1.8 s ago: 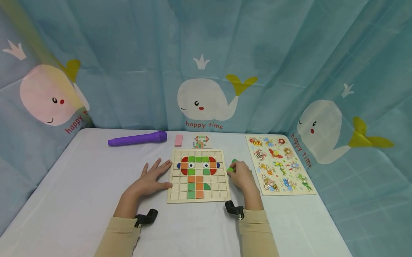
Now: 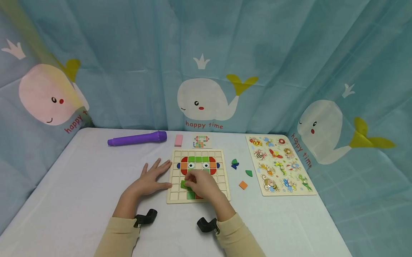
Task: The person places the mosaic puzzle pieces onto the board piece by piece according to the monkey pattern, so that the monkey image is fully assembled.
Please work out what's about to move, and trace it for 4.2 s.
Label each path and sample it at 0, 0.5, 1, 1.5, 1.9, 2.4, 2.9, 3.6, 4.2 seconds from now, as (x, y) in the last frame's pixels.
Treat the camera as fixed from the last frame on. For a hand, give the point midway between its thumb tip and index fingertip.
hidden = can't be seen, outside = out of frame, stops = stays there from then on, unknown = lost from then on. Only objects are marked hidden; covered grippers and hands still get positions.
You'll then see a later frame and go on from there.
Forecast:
green quarter-circle tile: (234, 161) (234, 161) (234, 161) (235, 161) (235, 161) (233, 158) (224, 158) (196, 169) (185, 177)
right hand: (180, 185) (181, 185) (201, 169) (226, 158) (228, 160) (228, 158) (218, 158) (193, 168) (182, 176)

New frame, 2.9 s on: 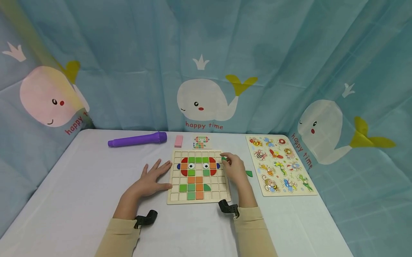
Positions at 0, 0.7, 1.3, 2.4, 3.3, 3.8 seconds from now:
green quarter-circle tile: (224, 158) (195, 170) (185, 178) stops
right hand: (218, 158) (193, 169) (182, 177) (180, 180) (213, 171) (236, 180)

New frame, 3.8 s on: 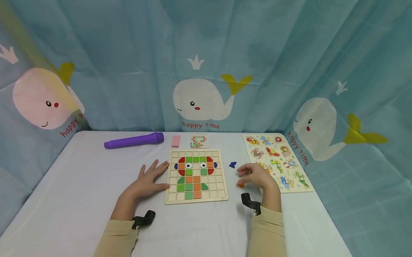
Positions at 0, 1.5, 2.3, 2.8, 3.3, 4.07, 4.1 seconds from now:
orange square tile: (241, 184) (224, 170) (197, 182) (184, 192) (180, 196) stops
right hand: (234, 178) (219, 172) (192, 182) (179, 193) (175, 197) (189, 183) (190, 182)

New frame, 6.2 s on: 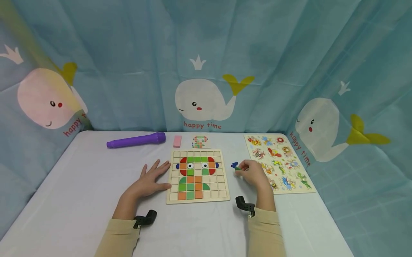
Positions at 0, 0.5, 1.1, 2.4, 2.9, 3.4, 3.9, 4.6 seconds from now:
green quarter-circle tile: (238, 169) (221, 171) (206, 175) (177, 192) (174, 196) stops
right hand: (233, 173) (217, 172) (204, 177) (173, 194) (170, 197) (175, 190) (192, 177) (222, 167)

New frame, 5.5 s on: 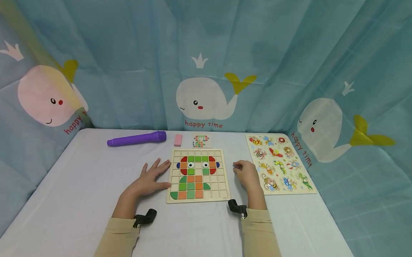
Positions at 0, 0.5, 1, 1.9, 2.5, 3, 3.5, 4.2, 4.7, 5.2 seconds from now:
blue semicircle tile: (234, 166) (234, 166) (234, 167) (222, 166) (200, 174) (186, 180) (175, 187) stops
right hand: (230, 168) (230, 170) (229, 173) (217, 168) (195, 171) (180, 178) (169, 185) (169, 184) (186, 170) (214, 160)

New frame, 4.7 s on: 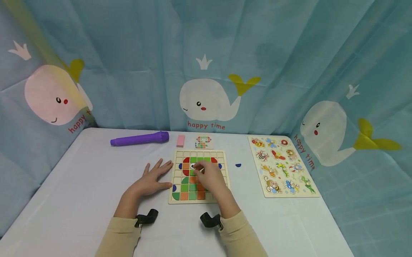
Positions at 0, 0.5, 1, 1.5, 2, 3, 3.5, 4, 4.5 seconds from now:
blue semicircle tile: (238, 165) (238, 165) (238, 165) (232, 164) (230, 164) (227, 161) (209, 167) (187, 177) (176, 183)
right hand: (189, 170) (216, 161) (234, 165) (232, 168) (226, 165) (223, 162) (206, 165) (182, 175) (173, 180)

